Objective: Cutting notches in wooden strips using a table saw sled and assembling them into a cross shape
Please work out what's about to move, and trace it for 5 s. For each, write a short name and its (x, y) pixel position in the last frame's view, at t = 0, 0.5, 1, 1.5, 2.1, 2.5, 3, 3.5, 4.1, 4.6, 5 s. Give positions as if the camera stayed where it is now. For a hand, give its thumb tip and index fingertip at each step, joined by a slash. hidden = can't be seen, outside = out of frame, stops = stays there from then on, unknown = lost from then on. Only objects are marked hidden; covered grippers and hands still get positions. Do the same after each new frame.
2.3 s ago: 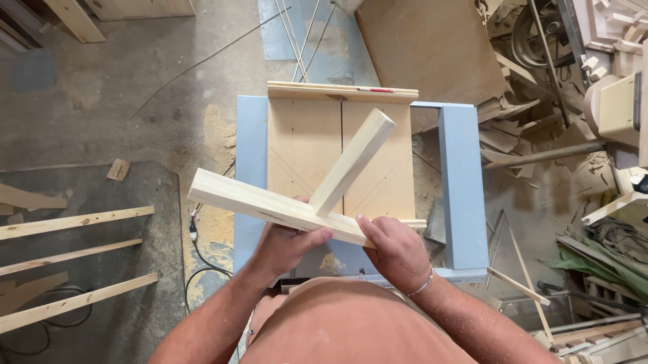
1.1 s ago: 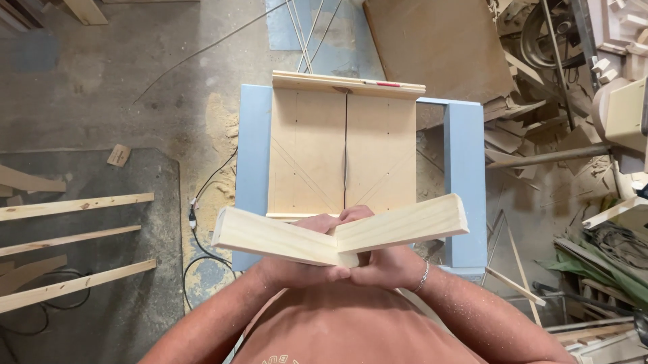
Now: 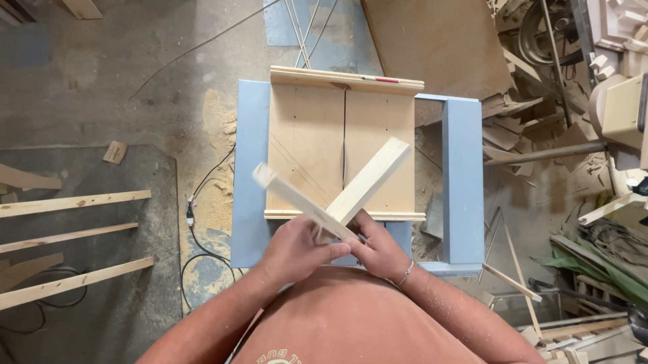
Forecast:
notched wooden strip with dark edge streak: (309, 207) (316, 192) (314, 198) (303, 210) (280, 273) (279, 276) (363, 214) (475, 232) (431, 267) (445, 274) (462, 285)
notched pale wooden strip: (356, 194) (338, 215) (345, 206) (368, 184) (382, 237) (387, 251) (396, 228) (450, 255) (426, 288) (443, 286) (461, 292)
left hand: (351, 253)/(336, 227) (352, 244)/(342, 228) (355, 230)/(336, 225) (356, 239)/(338, 211) (350, 285)/(328, 274) (344, 294)/(337, 275) (305, 250)/(296, 239) (278, 257)/(277, 253) (286, 250)/(286, 230) (273, 257)/(262, 252) (306, 219)/(292, 209)
right hand: (337, 241)/(339, 222) (340, 240)/(349, 242) (343, 234)/(350, 237) (341, 239)/(353, 231) (333, 288)/(333, 241) (333, 298)/(333, 254) (380, 260)/(390, 253) (435, 275)/(430, 278) (413, 305)/(415, 308) (430, 308)/(436, 294) (451, 312)/(450, 304)

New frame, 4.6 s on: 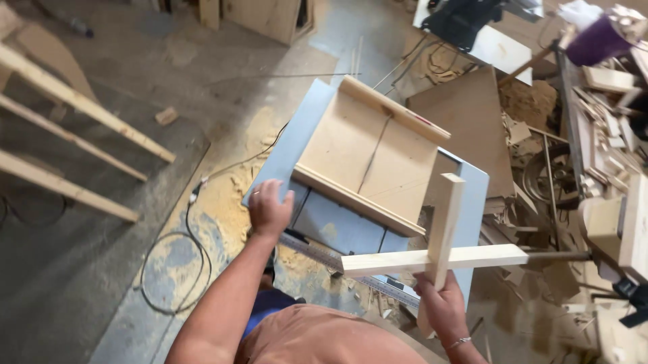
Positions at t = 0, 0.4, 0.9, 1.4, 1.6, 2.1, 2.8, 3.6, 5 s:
notched wooden strip with dark edge streak: (440, 248) (449, 280) (432, 246) (342, 198) (332, 182) (355, 158) (385, 176) (363, 179) (361, 169)
notched pale wooden strip: (435, 260) (447, 287) (441, 266) (422, 217) (415, 208) (363, 181) (436, 214) (439, 226) (417, 220)
left hand: (289, 192)/(282, 184) (323, 188)/(316, 173) (340, 190)/(332, 169) (388, 214)/(388, 196) (381, 203)/(381, 186) (366, 181)/(362, 188) (383, 193)/(403, 177) (385, 219)/(386, 198) (361, 220)/(349, 213)
right hand: (418, 275)/(425, 272) (433, 302)/(432, 298) (425, 280)/(430, 279) (353, 221)/(377, 215) (345, 208)/(368, 201) (368, 200)/(372, 198) (390, 218)/(370, 225) (375, 216)/(380, 201) (360, 200)/(379, 192)

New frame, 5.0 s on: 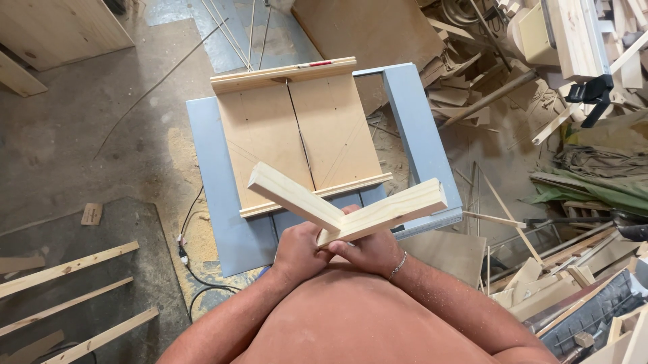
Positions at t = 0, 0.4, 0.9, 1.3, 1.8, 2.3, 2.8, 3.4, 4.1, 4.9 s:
notched wooden strip with dark edge streak: (304, 202) (288, 211) (218, 203) (212, 184) (208, 157) (217, 165) (226, 210) (228, 219) (220, 202) (204, 196)
notched pale wooden strip: (383, 214) (333, 203) (237, 207) (228, 187) (224, 160) (224, 169) (230, 226) (222, 223) (191, 218) (185, 215)
plywood table saw sled: (300, 135) (300, 135) (298, 135) (296, 124) (292, 105) stops
left hand: (337, 244)/(323, 242) (318, 246)/(306, 241) (248, 223)/(253, 220) (244, 205)/(252, 205) (241, 178)/(247, 180) (240, 185)/(243, 196) (242, 235)/(237, 249) (240, 222)/(213, 197) (244, 247)/(227, 244) (216, 207)/(197, 188)
right hand: (324, 244)/(335, 215) (330, 258)/(327, 229) (362, 189)/(367, 176) (359, 176)/(364, 165) (358, 156)/(359, 146) (355, 158)/(359, 143) (308, 213)/(306, 204) (271, 211)/(273, 204) (176, 255)/(150, 228) (188, 233)/(162, 227)

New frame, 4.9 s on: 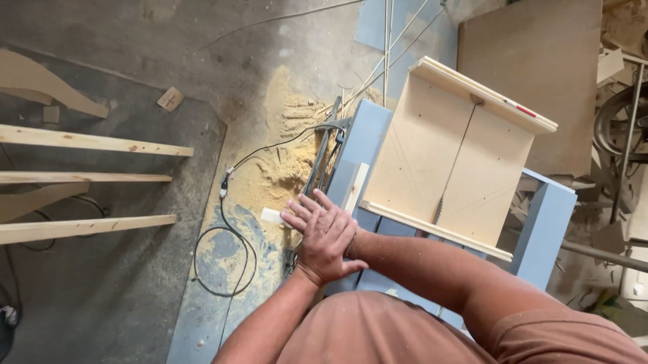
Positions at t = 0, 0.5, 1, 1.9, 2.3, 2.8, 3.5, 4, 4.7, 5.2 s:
notched wooden strip with dark edge streak: (342, 217) (343, 210) (338, 235) (343, 215) (340, 217) (345, 247) (376, 290) (458, 310) outside outside
notched pale wooden strip: (319, 230) (318, 225) (323, 231) (320, 224) (316, 221) (333, 242) (323, 283) (392, 306) outside outside
left hand: (372, 264)/(356, 222) (371, 256)/(355, 216) (371, 268)/(356, 223) (357, 249)/(353, 221) (356, 247)/(351, 221) (316, 294)/(284, 270) (345, 338)/(307, 291) outside/(378, 363) outside outside
right hand: (299, 234)/(283, 217) (298, 230)/(282, 217) (300, 238)/(282, 228) (289, 239)/(272, 233) (297, 227)/(268, 234) (362, 241)/(364, 233) (399, 306)/(400, 305) (439, 316)/(421, 311) outside outside

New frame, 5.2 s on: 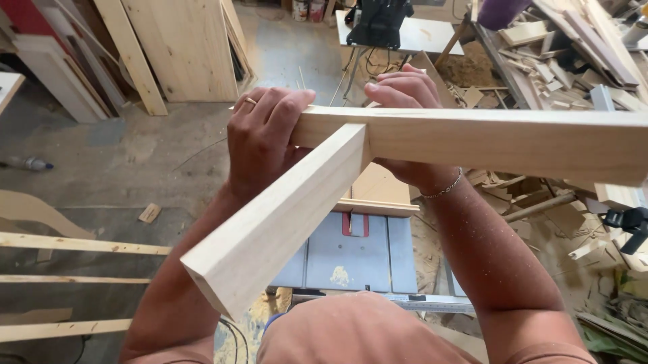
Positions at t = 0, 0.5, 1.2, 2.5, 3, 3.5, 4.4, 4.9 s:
notched wooden strip with dark edge streak: (446, 140) (370, 98) (379, 228) (283, 230) (280, 223) (285, 222) (286, 238) (286, 238)
notched pale wooden strip: (294, 202) (310, 100) (331, 119) (280, 224) (277, 224) (281, 224) (287, 239) (283, 238)
left hand: (329, 123)/(308, 99) (348, 186)/(329, 157) (377, 257)/(350, 180) (281, 221)/(271, 223) (300, 218)/(289, 226) (303, 217)/(289, 224) (275, 214)/(255, 239) (273, 216)/(253, 233)
right hand: (357, 152)/(366, 92) (366, 139)/(382, 137) (370, 156)/(348, 178) (256, 239)/(255, 222) (249, 251)/(223, 239) (253, 267)/(236, 243) (304, 248)/(307, 237) (301, 245)/(304, 236)

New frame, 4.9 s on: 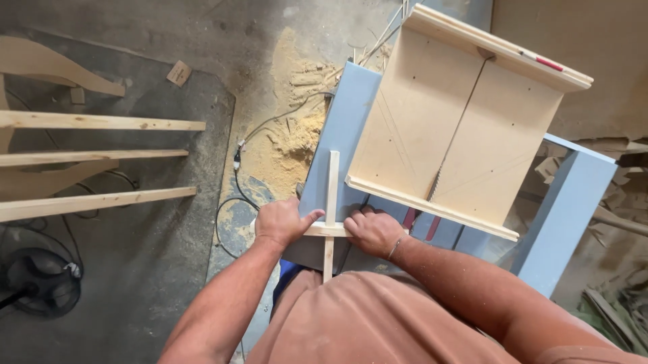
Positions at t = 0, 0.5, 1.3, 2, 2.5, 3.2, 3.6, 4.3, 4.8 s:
notched wooden strip with dark edge streak: (331, 214) (331, 214) (365, 235) (327, 231) (327, 231) (328, 227) (326, 230) (341, 283) (341, 283)
notched pale wooden strip: (329, 230) (333, 233) (316, 293) (325, 280) (326, 267) (310, 248) (386, 257) (429, 340) outside
left hand: (324, 210)/(294, 213) (319, 224)/(293, 223) (347, 347)/(322, 330) (338, 303)/(316, 276) (331, 287)/(316, 271) (327, 294)/(306, 291) (334, 274)/(315, 269) (393, 339)/(382, 283) (413, 329)/(401, 302)
right hand: (348, 235)/(354, 226) (350, 237)/(355, 228) (347, 289)/(363, 287) (318, 271)/(337, 271) (321, 255)/(335, 257) (332, 268)/(334, 254) (384, 282)/(381, 265) outside/(407, 339) outside

